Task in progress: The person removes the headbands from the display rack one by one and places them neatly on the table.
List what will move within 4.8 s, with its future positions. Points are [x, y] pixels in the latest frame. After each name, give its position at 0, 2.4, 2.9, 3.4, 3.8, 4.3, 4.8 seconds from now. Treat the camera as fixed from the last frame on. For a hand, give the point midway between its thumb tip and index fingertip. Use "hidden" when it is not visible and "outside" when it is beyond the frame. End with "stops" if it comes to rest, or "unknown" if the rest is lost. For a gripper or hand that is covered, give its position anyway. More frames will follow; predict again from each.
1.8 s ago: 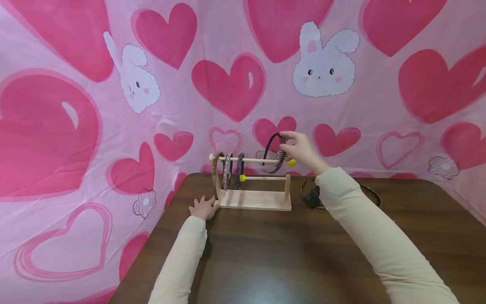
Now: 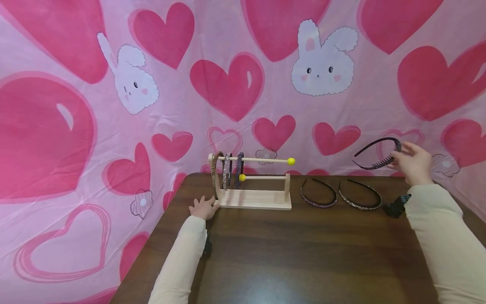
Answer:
dark beaded toothed headband: [377, 154] hidden hidden [410, 201] stops

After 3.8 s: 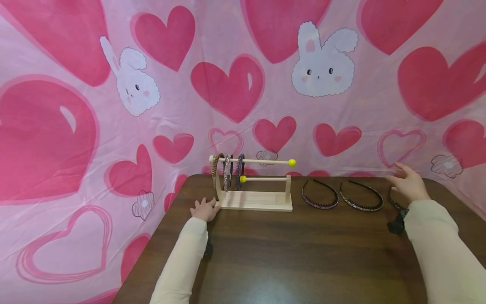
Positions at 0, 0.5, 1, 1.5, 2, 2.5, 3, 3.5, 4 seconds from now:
black toothed headband: [241, 171] [241, 171] [241, 171] [241, 171] [241, 171] [241, 171] [239, 171] [240, 169] [248, 162]
right hand: [395, 169] [363, 138] [322, 123] [282, 128] [255, 141] [239, 155] [234, 162] [238, 158] [252, 150]

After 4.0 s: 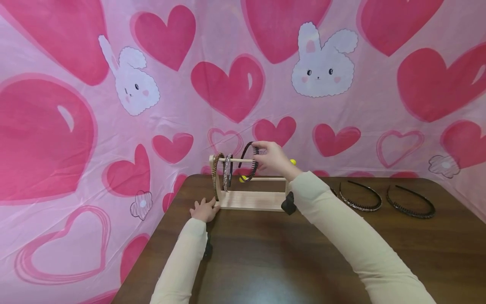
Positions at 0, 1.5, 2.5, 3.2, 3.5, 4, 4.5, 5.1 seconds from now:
black toothed headband: [248, 162] [322, 166] [336, 213] [336, 231] [338, 234] stops
right hand: [252, 150] [337, 158] [349, 205] [358, 238] [355, 250] [347, 247] [336, 211] [322, 168]

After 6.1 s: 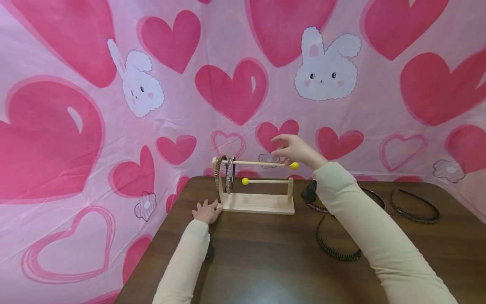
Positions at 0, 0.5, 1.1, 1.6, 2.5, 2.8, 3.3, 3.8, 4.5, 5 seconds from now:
silver patterned toothed headband: [230, 175] [230, 175] [230, 175] [231, 175] [231, 173] [238, 168] [259, 158] [286, 153] [330, 165] [360, 182]
right hand: [271, 149] [251, 151] [233, 160] [225, 163] [229, 163] [238, 157] [263, 147] [294, 142] [341, 155] [370, 171]

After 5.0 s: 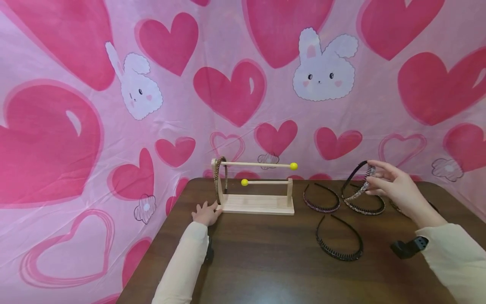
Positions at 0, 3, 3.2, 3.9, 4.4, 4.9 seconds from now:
silver patterned toothed headband: [358, 182] hidden [393, 243] stops

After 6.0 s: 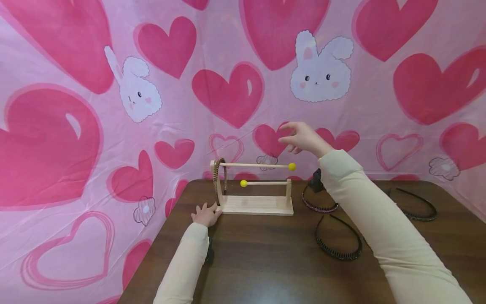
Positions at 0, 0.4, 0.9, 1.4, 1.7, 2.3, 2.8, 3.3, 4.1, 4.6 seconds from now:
gold-brown toothed headband: [219, 179] [219, 179] [219, 179] [219, 179] [219, 179] [219, 180] [220, 181] [225, 181] [226, 172] [237, 168]
right hand: [279, 135] [258, 140] [238, 153] [222, 163] [217, 168] [213, 168] [212, 169] [218, 169] [226, 162] [239, 157]

